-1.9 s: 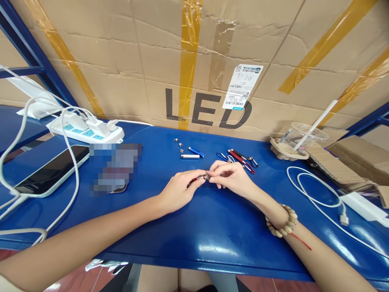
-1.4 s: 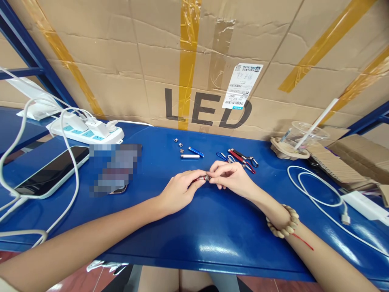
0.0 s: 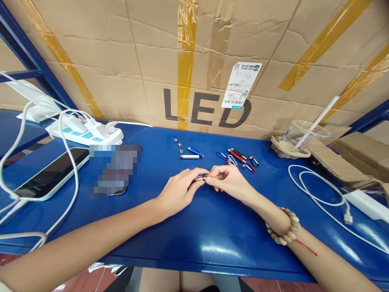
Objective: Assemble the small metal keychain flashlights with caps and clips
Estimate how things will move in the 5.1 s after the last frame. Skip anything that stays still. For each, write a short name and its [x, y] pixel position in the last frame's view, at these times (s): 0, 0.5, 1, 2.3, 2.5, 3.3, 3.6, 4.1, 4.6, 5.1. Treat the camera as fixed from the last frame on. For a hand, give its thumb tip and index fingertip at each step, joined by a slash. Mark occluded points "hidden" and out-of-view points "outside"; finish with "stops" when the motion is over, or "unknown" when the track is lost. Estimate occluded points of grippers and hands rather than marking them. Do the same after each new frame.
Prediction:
left hand: [202, 179]/[208, 176] [201, 178]/[204, 178] [201, 175]/[208, 176] [200, 180]/[196, 187] [200, 180]/[196, 186] [201, 177]/[205, 176] [201, 177]/[207, 174] [202, 175]/[204, 175] stops
right hand: [202, 183]/[210, 183] [200, 179]/[209, 180] [207, 179]/[206, 179] [202, 183]/[211, 188] [203, 181]/[212, 187] [200, 180]/[207, 181] [201, 178]/[207, 180] [201, 177]/[209, 180] [202, 174]/[208, 179] [219, 165]/[225, 153]

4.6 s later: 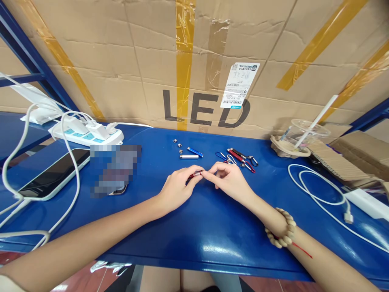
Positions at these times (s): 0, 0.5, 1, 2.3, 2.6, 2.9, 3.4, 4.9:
red keychain flashlight: [193, 174] [192, 173] [192, 173] [185, 169] stops
silver carabiner clip: [231, 160] hidden hidden [211, 167] [210, 171] stops
red carabiner clip: hidden [228, 165] [226, 164] hidden hidden hidden hidden [211, 162]
left hand: [199, 175]/[204, 175] [200, 173]/[202, 174] [201, 173]/[202, 174] [195, 166]/[192, 172] [195, 166]/[189, 170] [194, 167]/[187, 172] stops
right hand: [200, 173]/[207, 179] [218, 165]/[224, 153] [221, 165]/[221, 156] [216, 169]/[209, 163] [215, 169]/[210, 168] [220, 161]/[222, 153] [245, 159]/[243, 160] [213, 164]/[213, 163]

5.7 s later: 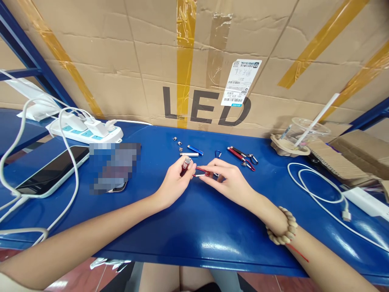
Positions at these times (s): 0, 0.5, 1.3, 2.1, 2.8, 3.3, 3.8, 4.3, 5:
red keychain flashlight: [184, 167] [186, 169] [188, 168] [194, 174] [195, 172] [198, 176] [204, 176] [203, 177] [203, 179]
red carabiner clip: [203, 170] [198, 173] [203, 167] [205, 164] [209, 170] [209, 188] hidden hidden hidden
left hand: [196, 164]/[188, 171] [199, 167]/[188, 173] [200, 166]/[193, 173] [204, 172]/[201, 178] [202, 173]/[201, 169] [204, 178]/[203, 174] [197, 164]/[206, 159] [190, 159]/[202, 157] [189, 158]/[202, 159]
right hand: [202, 178]/[195, 171] [201, 182]/[195, 176] [206, 172]/[199, 170] [209, 171]/[200, 160] [203, 173]/[196, 161] [201, 172]/[201, 187] [197, 179]/[190, 178] [197, 180]/[192, 178] [196, 182]/[191, 178]

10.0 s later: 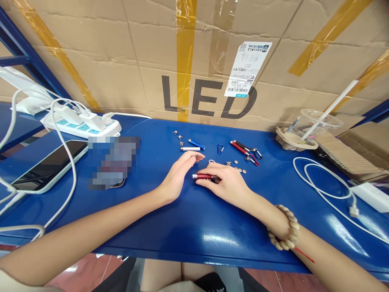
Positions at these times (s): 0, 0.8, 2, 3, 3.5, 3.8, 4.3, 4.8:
red keychain flashlight: [204, 176] [204, 172] [219, 155] [196, 122] [196, 122] [196, 122] [196, 122] [201, 122]
left hand: [194, 155]/[204, 158] [194, 156]/[204, 159] [191, 153]/[198, 152] [192, 163]/[196, 155] [193, 163]/[196, 156] [193, 164]/[196, 157] [195, 145]/[198, 141] [199, 122]/[199, 124]
right hand: [197, 180]/[194, 177] [198, 177]/[191, 169] [216, 156]/[214, 151] [228, 149]/[226, 148] [240, 137]/[233, 139] [244, 135]/[236, 136] [232, 144]/[223, 146] [230, 145]/[222, 147]

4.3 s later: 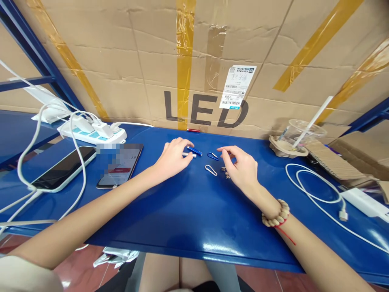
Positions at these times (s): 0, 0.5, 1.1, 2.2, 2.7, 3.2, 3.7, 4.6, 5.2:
red keychain flashlight: [194, 131] [199, 131] [202, 135] [230, 156] [225, 153] stops
silver keychain flashlight: [189, 155] [189, 155] [189, 155] [190, 159] [190, 157] [185, 164] [183, 160] [179, 154] [187, 165]
left hand: [193, 152]/[195, 148] [198, 131]/[198, 132] [200, 134]/[202, 133] [191, 158]/[188, 156] [188, 160]/[189, 160] [193, 159]/[184, 168] [182, 152]/[185, 146] [188, 149]/[189, 151] [198, 161]/[191, 169]
right hand: [225, 151]/[218, 152] [224, 152]/[217, 154] [235, 144]/[228, 145] [237, 156]/[240, 161] [265, 201]/[257, 185] [249, 167]/[242, 166] [235, 155]/[238, 154] [227, 173]/[223, 168] [228, 172]/[222, 165]

